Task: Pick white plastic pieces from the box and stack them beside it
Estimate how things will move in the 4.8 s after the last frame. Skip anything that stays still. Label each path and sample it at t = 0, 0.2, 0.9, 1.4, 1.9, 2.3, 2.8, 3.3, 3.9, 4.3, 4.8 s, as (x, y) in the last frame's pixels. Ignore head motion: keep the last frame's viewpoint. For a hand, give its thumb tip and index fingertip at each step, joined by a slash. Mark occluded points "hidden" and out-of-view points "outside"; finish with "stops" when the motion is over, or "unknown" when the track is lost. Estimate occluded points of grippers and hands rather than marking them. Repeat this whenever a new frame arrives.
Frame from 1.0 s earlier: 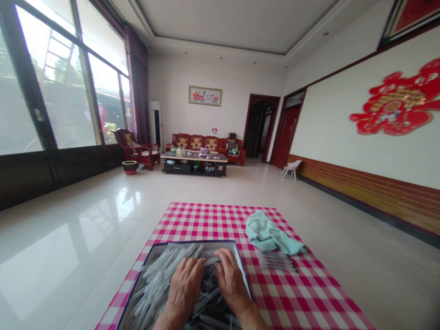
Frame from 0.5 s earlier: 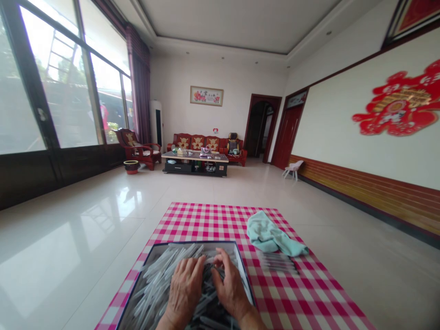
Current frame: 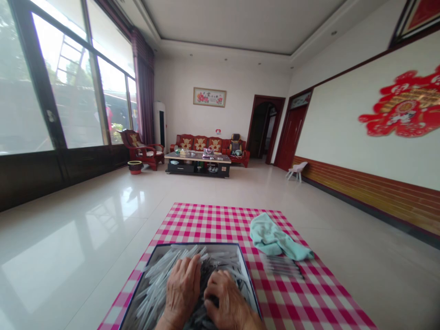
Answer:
translucent white pen barrel: (201, 254) (203, 258) (210, 264) (212, 267) (212, 269) (211, 265) (210, 266) (201, 254) stops
thin dark pen refill: hidden (214, 272) (232, 256) (229, 259) (227, 260) (219, 262) (213, 265) hidden hidden hidden hidden
left hand: (198, 265)/(201, 257) (199, 265)/(202, 258) (205, 271)/(209, 265) (207, 272)/(211, 268) (209, 273)/(212, 268) (209, 273)/(213, 266) (208, 272)/(211, 264) (198, 265)/(201, 257) (195, 263)/(199, 254) (199, 265)/(202, 253) (195, 262)/(199, 254)
right hand: (208, 302)/(205, 302) (214, 279)/(212, 284) (251, 248)/(247, 250) (245, 249)/(244, 251) (244, 249)/(247, 248) (230, 255)/(228, 255) (218, 264)/(214, 266) (226, 263)/(221, 263) (223, 269)/(218, 269) (218, 291)/(210, 295) outside

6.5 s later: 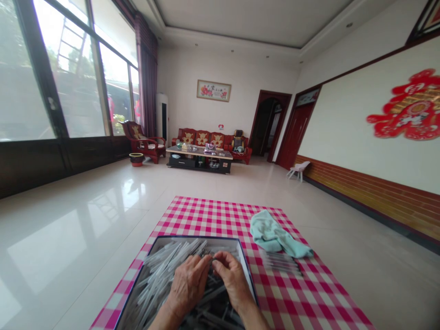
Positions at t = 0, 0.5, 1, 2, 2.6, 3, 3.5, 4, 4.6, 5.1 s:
translucent white pen barrel: (209, 259) (210, 261) (210, 262) (213, 264) (214, 264) (214, 264) (214, 263) (210, 260) (215, 260) (224, 249)
left hand: (207, 265)/(212, 258) (207, 267)/(213, 261) (208, 267)/(213, 263) (211, 271)/(214, 274) (211, 271)/(215, 272) (210, 270)/(214, 271) (211, 272)/(215, 271) (207, 267)/(213, 265) (209, 266)/(214, 260) (203, 260)/(206, 250)
right hand: (213, 261)/(215, 258) (214, 261)/(215, 258) (215, 260)/(213, 265) (218, 258)/(218, 275) (218, 258)/(218, 275) (219, 260)/(217, 272) (217, 258)/(217, 274) (217, 265)/(208, 261) (225, 266)/(218, 266) (222, 257)/(220, 257)

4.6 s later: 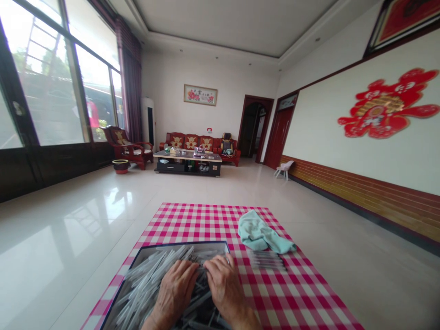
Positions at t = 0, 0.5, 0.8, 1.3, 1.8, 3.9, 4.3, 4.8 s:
translucent white pen barrel: (201, 265) (210, 253) (202, 253) (204, 257) (187, 251) (191, 255) (196, 264) (198, 267)
translucent pen cap: hidden hidden hidden hidden hidden (199, 274) (210, 261) (207, 264)
left hand: (195, 272)/(200, 265) (189, 267)/(192, 256) (195, 274)/(198, 260) (192, 272)/(199, 256) (183, 261)/(184, 257) (187, 263)/(189, 257) (192, 269)/(196, 267) (195, 272)/(198, 270)
right hand: (211, 270)/(204, 271) (208, 262)/(206, 261) (196, 261)/(196, 261) (195, 274)/(194, 274) (199, 325)/(187, 325) (202, 268)/(202, 269) (211, 261)/(213, 252) (211, 263)/(213, 257)

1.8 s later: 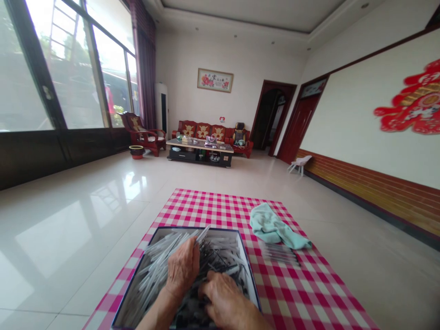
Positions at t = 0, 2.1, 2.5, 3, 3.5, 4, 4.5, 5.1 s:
translucent white pen barrel: (201, 236) (205, 240) (210, 248) (211, 252) (212, 253) (214, 255) (216, 256) (213, 251)
translucent pen cap: hidden (213, 258) (224, 247) (221, 249) (218, 251) (219, 255) (220, 256) hidden
left hand: (197, 244)/(198, 241) (201, 246)/(203, 241) (206, 252)/(210, 251) (208, 256)/(212, 254) (208, 255)/(211, 255) (209, 256)/(209, 265) (210, 258)/(212, 265) (212, 257)/(213, 258)
right hand: (212, 303)/(201, 302) (216, 253)/(215, 254) (226, 247)/(226, 240) (225, 249)/(226, 244) (223, 248)/(223, 246) (222, 250)/(223, 251) (223, 251)/(225, 252) (219, 256)/(212, 258)

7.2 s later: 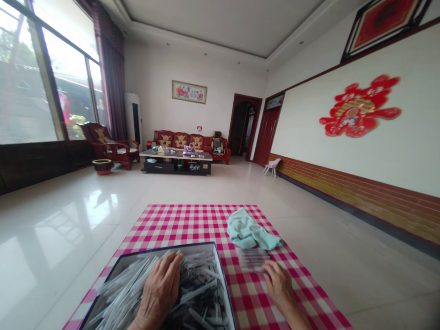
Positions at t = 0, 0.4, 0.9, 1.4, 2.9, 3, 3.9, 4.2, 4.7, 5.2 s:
translucent white pen barrel: hidden hidden hidden (189, 287) (160, 254) (159, 254) (177, 265) (179, 266) (182, 267) (177, 264)
thin dark pen refill: hidden hidden hidden hidden hidden hidden (203, 253) (203, 254) (193, 260) (182, 262)
left hand: (176, 268)/(183, 256) (177, 270)/(183, 264) (186, 299)/(186, 300) (185, 286)/(187, 290) (161, 259)/(166, 251) (160, 259)/(166, 251) (176, 277)/(183, 259) (176, 278)/(185, 261) (179, 280)/(188, 262) (175, 277)/(183, 258)
right hand: (268, 274)/(261, 270) (258, 267)/(253, 266) (232, 268)/(225, 266) (203, 290)/(191, 288) (175, 301)/(169, 303) (171, 304)/(167, 305) (223, 242)/(222, 242) (221, 243)/(221, 243) (203, 249)/(208, 245) (187, 263)/(182, 263)

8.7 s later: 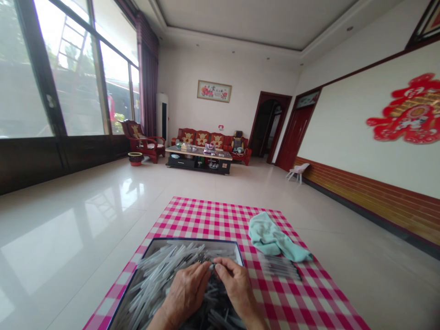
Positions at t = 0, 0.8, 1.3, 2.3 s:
translucent white pen barrel: (208, 267) (212, 271) (213, 273) (216, 274)
left hand: (208, 274)/(213, 269) (210, 278)/(215, 276) (211, 280)/(215, 278) (211, 281)/(215, 281)
right hand: (216, 263)/(212, 263) (219, 265)/(216, 273) (221, 267)/(218, 275) (223, 268)/(219, 278)

